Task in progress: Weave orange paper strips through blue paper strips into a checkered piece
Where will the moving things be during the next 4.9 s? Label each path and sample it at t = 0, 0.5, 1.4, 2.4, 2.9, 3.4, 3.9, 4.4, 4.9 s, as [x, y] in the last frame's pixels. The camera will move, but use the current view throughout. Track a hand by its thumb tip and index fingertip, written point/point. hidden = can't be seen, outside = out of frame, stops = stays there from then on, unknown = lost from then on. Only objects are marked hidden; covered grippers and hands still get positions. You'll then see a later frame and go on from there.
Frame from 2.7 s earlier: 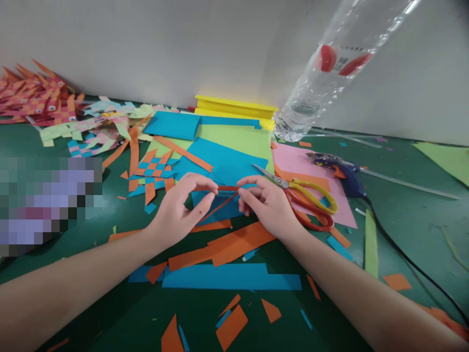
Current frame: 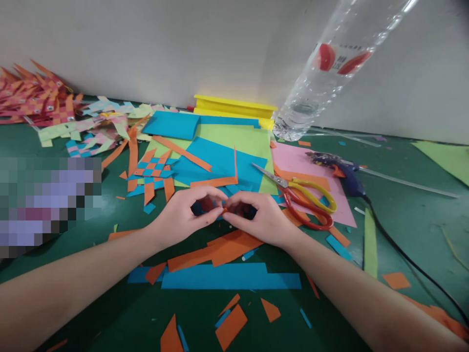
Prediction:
orange paper strip: [223, 209] [227, 199] [233, 195] [240, 179] [252, 184] [246, 196] [238, 204] [228, 204] [229, 189]
left hand: [220, 209]/[226, 202] [213, 197]/[219, 196] [221, 206]/[222, 197] [208, 181]/[208, 183] [216, 194]/[214, 193] [216, 194]/[221, 207] [216, 189]/[231, 217] [219, 200]/[221, 220] [216, 193]/[224, 187]
right hand: [224, 214]/[225, 213] [241, 186]/[245, 194] [242, 183]/[246, 194] [267, 164]/[275, 185] [245, 181]/[241, 175] unknown

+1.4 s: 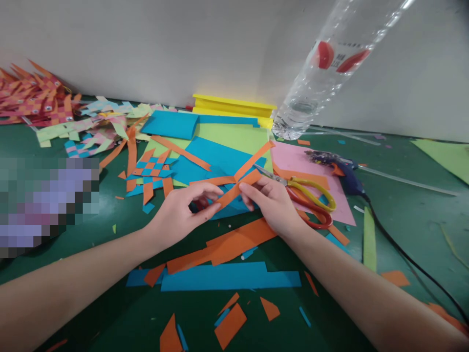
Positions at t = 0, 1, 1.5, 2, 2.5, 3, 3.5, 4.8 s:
orange paper strip: [232, 195] [239, 178] [250, 184] [245, 196] [237, 203] [227, 203] [228, 188] [223, 190]
left hand: [220, 205]/[221, 197] [207, 181]/[207, 183] [215, 193]/[213, 192] [215, 193]/[220, 206] [214, 188]/[230, 216] [218, 199]/[220, 220] [214, 192]/[223, 186] [213, 185]/[210, 191]
right hand: [240, 183]/[244, 193] [266, 163]/[274, 184] [244, 181]/[240, 174] unknown

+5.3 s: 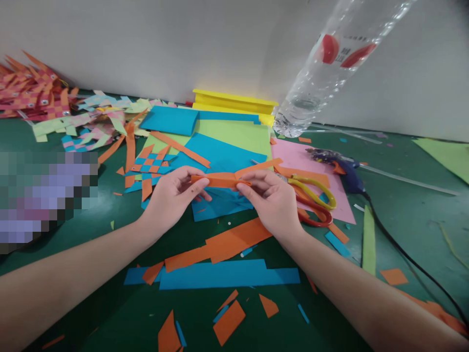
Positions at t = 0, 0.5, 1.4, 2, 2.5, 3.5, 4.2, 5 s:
orange paper strip: [221, 181] [221, 186] [221, 181] [236, 159] [223, 172] [218, 196] stops
orange paper strip: [204, 253] [204, 253] [204, 253] [204, 253] [204, 253] [204, 253] [217, 248] [216, 227]
left hand: [212, 178]/[207, 179] [212, 181]/[210, 182] [208, 176]/[209, 177] [187, 167]/[192, 164] [209, 210]/[224, 219] [225, 227]/[229, 227] [230, 259]/[236, 228] [224, 230]/[233, 221]
right hand: [238, 185]/[241, 180] [232, 191]/[234, 182] [239, 180]/[237, 183] [264, 167]/[260, 175] [251, 174]/[250, 182] [243, 177]/[249, 199] [263, 158]/[261, 181] [263, 161]/[264, 172]

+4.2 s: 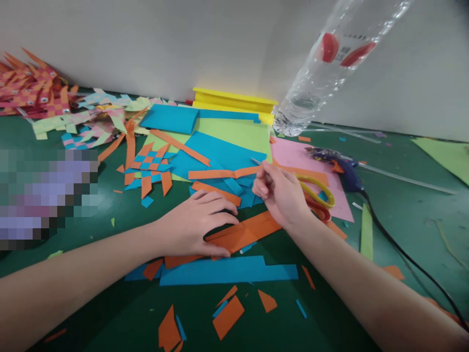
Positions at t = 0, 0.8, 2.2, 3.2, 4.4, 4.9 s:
orange paper strip: [216, 244] [216, 224] [224, 223] [216, 223] [225, 188] [237, 174]
left hand: [229, 255]/[236, 226] [224, 227]/[233, 218] [224, 219]/[235, 217] [227, 226]/[234, 214] [218, 197]/[232, 185] [220, 191]/[234, 198]
right hand: [262, 156]/[260, 178] [262, 159]/[263, 170] [252, 171]/[240, 185] [258, 168]/[242, 182] [242, 184]/[227, 172] [250, 175]/[239, 164]

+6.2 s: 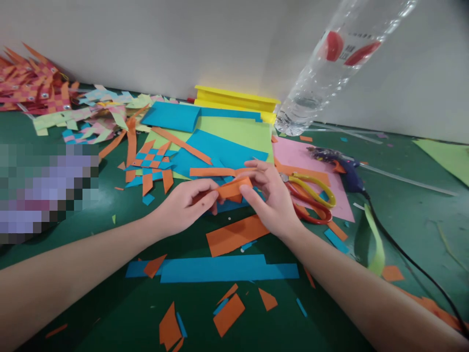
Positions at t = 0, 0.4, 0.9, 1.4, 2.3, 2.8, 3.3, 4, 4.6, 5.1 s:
orange paper strip: [234, 188] [229, 181] [227, 176] [227, 180] [227, 187] [228, 188] [228, 188] [225, 183] [222, 177] [222, 177]
left hand: [220, 192]/[220, 206] [208, 173]/[217, 168] [217, 184]/[214, 173] [218, 186]/[215, 175] [221, 192]/[223, 184] [220, 193]/[224, 187] [219, 192]/[226, 188] [215, 183]/[217, 181] [210, 175]/[211, 174] [209, 175]/[210, 174]
right hand: [241, 184]/[243, 171] [242, 182]/[247, 179] [242, 181]/[249, 180] [238, 185]/[236, 177] [234, 188]/[231, 186] [233, 190]/[232, 188] [233, 190]/[233, 190] [236, 185]/[234, 187] [239, 180]/[240, 187] [240, 178]/[240, 186]

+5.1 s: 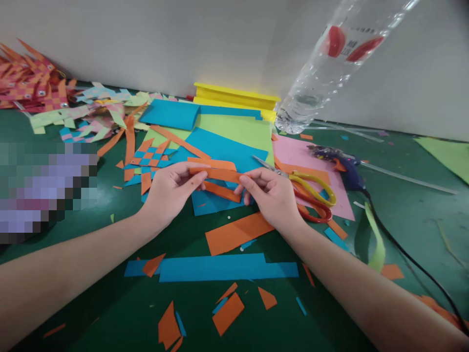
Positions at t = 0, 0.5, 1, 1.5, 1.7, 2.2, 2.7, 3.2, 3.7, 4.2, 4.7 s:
wide orange paper strip: [238, 233] [238, 233] [238, 233] [249, 228] [250, 227] [249, 228] [249, 228] [252, 232] [250, 234] [239, 231] [235, 229]
left hand: [208, 173]/[210, 172] [203, 168]/[208, 166] [211, 199]/[226, 200] [232, 249]/[242, 242] [231, 255]/[242, 244] [231, 248]/[244, 241] [231, 234]/[244, 238] [232, 237]/[245, 241] [237, 248]/[248, 252] [210, 230]/[226, 242] [189, 222]/[205, 215]
right hand: [239, 177]/[240, 185] [245, 173]/[242, 181] [244, 176]/[237, 172] [246, 174]/[239, 177] [246, 175]/[239, 178] [245, 177]/[238, 178] [243, 178]/[237, 180] [244, 180]/[237, 181] [241, 181]/[235, 183] [255, 214]/[246, 199] [260, 238]/[257, 213]

